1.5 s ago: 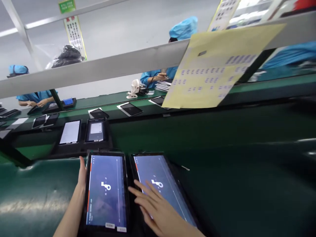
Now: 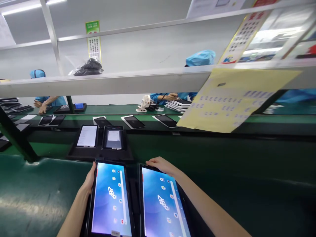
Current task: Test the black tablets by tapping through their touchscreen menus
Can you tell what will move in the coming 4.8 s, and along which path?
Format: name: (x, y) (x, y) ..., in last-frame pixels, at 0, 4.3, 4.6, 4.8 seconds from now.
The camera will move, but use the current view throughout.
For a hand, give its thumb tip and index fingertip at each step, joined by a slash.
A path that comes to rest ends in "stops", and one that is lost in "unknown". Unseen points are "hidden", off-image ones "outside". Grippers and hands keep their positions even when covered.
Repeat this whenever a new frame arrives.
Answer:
black tablet: hidden (182, 123) (195, 133) (195, 133)
black tablet: (163, 203) (214, 129) (230, 137) (230, 137)
black tablet: (114, 139) (114, 139) (114, 139) (155, 202)
black foam tray: (135, 211) (199, 136) (217, 143) (217, 143)
right hand: (144, 162)/(148, 168) (198, 160)/(204, 162) (199, 156)/(205, 156) (192, 152)/(193, 152)

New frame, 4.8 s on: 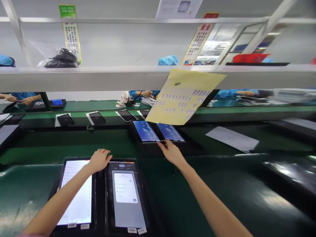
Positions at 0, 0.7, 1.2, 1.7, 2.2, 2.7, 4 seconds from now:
black tablet: (77, 192) (77, 192) (77, 192) (77, 192) (77, 192) (77, 192) (73, 200)
black tablet: (127, 196) (127, 195) (135, 206) (139, 210) (137, 211) (134, 207) (137, 203)
small black USB plug: hidden (154, 148) (149, 152) (150, 163) (131, 183) (123, 177) hidden
left hand: (112, 158)/(111, 154) (115, 151)/(115, 157) (108, 179)/(125, 178) (109, 188)/(129, 185) (109, 191)/(131, 187) (108, 181)/(127, 184) (53, 158)/(66, 161)
right hand: (158, 144)/(159, 144) (152, 150)/(150, 147) (146, 154)/(141, 154) (155, 165)/(145, 148) (134, 180)/(128, 187) (126, 174)/(121, 179) unknown

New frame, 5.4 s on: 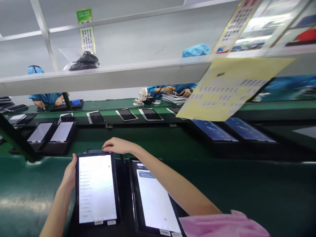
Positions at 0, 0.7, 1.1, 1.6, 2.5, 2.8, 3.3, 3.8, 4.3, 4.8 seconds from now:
black tablet: (97, 188) (110, 199) (115, 200) (118, 195) stops
left hand: (78, 154)/(86, 162) (94, 160)/(97, 162) (99, 161)/(96, 156) (104, 177)/(98, 163) (108, 211)/(99, 181) (113, 229)/(101, 191) (114, 222)/(101, 190) (114, 226)/(101, 190) (109, 215)/(100, 189) (107, 213)/(99, 189)
right hand: (103, 150)/(102, 152) (117, 161)/(119, 161) outside outside outside/(188, 232) outside/(188, 233) outside outside outside outside/(182, 236)

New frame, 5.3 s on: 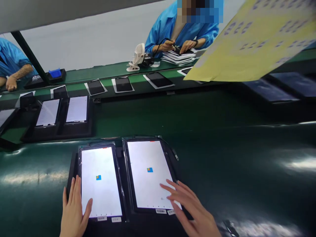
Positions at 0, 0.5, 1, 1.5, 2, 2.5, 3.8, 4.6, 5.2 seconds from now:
left hand: (88, 198)/(79, 179) (77, 185)/(72, 172) (78, 182)/(74, 170) (83, 189)/(78, 173) (79, 187)/(76, 171) (84, 186)/(78, 171) stops
right hand: (176, 200)/(168, 197) (168, 169)/(167, 166) (171, 165)/(166, 165) (171, 169)/(166, 165) (171, 169)/(166, 163) (171, 171)/(166, 163) (163, 183)/(153, 178) stops

